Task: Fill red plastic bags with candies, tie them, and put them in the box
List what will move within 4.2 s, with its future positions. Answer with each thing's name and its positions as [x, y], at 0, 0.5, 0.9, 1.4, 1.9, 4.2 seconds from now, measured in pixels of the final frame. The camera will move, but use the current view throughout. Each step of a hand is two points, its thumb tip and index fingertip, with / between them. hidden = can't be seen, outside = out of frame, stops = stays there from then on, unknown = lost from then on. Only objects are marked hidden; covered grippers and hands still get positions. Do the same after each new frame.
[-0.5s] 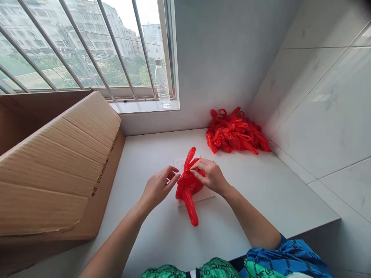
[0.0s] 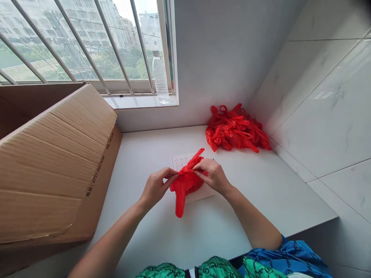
red plastic bag of candies: [187, 181] [184, 178] [182, 181] [182, 170] [186, 180] [178, 193]
left hand: [177, 175]/[178, 177] [171, 172]/[170, 163] [181, 165]/[185, 164] [152, 152]/[152, 157] [157, 185]/[156, 206] [122, 171]/[133, 183]
right hand: [196, 170]/[194, 172] [207, 165]/[208, 159] [193, 167]/[189, 160] [225, 151]/[229, 148] [224, 166]/[227, 172] [247, 126]/[227, 137]

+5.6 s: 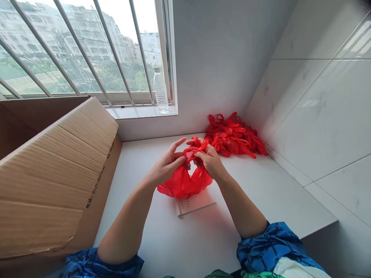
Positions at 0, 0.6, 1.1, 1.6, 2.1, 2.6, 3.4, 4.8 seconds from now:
red plastic bag of candies: [185, 180] [187, 183] [186, 179] [182, 186] [182, 174] [186, 181] [186, 183] outside
left hand: [187, 156]/[186, 139] [191, 152]/[193, 150] [182, 146]/[188, 144] [187, 154]/[189, 155] [160, 147]/[160, 144] [187, 174]/[185, 165] [186, 178]/[186, 170] outside
right hand: [192, 151]/[187, 146] [196, 148]/[195, 160] [193, 158]/[195, 163] [192, 160]/[202, 164] [210, 190]/[225, 191] [188, 184]/[186, 158] [184, 188]/[183, 168] [188, 184]/[187, 184]

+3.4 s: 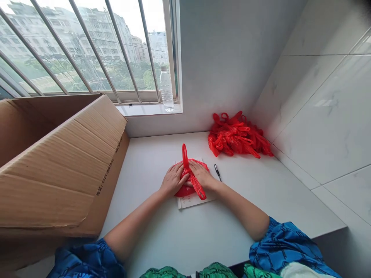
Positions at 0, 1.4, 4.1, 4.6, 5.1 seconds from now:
red plastic bag of candies: [188, 178] outside hidden hidden hidden
red plastic bag of candies: hidden hidden [217, 142] [217, 142] [202, 141]
large open cardboard box: [58, 162] [58, 162] hidden hidden [76, 155]
left hand: [188, 174]/[189, 166] outside unknown
right hand: [185, 183]/[186, 164] [189, 178]/[188, 178] unknown

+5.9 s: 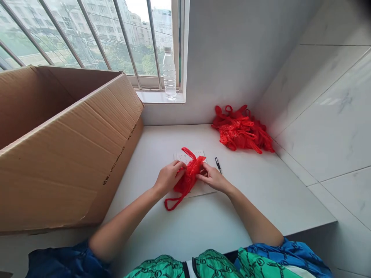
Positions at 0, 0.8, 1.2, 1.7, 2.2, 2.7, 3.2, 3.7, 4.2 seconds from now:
red plastic bag of candies: [188, 176] [188, 163] [192, 166] [192, 168] [191, 169] [190, 170] [191, 169] [191, 170] [193, 167]
left hand: [184, 169]/[186, 171] [181, 162]/[183, 157] [185, 164]/[188, 156] [188, 168]/[189, 158] [181, 170]/[187, 159] [185, 167]/[187, 159] [187, 175]/[188, 159] [187, 169]/[185, 153] [189, 158]/[191, 151]
right hand: [197, 175]/[197, 171] [212, 159]/[212, 158] [198, 165]/[198, 161] [193, 174]/[198, 168] [191, 175]/[192, 169] [193, 178]/[196, 165] [196, 180]/[198, 171] [198, 177]/[199, 171] [206, 164]/[206, 164]

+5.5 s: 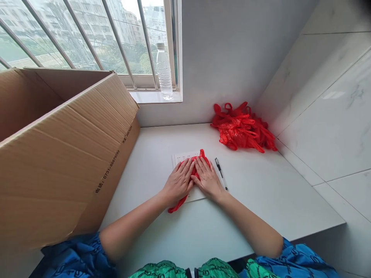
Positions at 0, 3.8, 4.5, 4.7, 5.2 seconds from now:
red plastic bag of candies: hidden [229, 133] [211, 134] [195, 169] [197, 170]
large open cardboard box: [61, 151] hidden [77, 145] stops
right hand: [192, 176]/[193, 160] [226, 125]/[227, 122] [222, 120]/[217, 118] [214, 147]/[211, 144] [205, 175]/[205, 173]

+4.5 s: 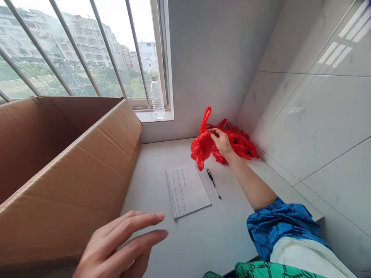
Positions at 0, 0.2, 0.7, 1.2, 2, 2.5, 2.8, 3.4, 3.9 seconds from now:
red plastic bag of candies: [202, 147] [190, 179] [192, 180] [191, 186] stops
right hand: [210, 134]/[206, 133] [206, 158]/[203, 155] [200, 185]/[200, 184] [201, 178]/[205, 181] [194, 189]/[195, 175] unknown

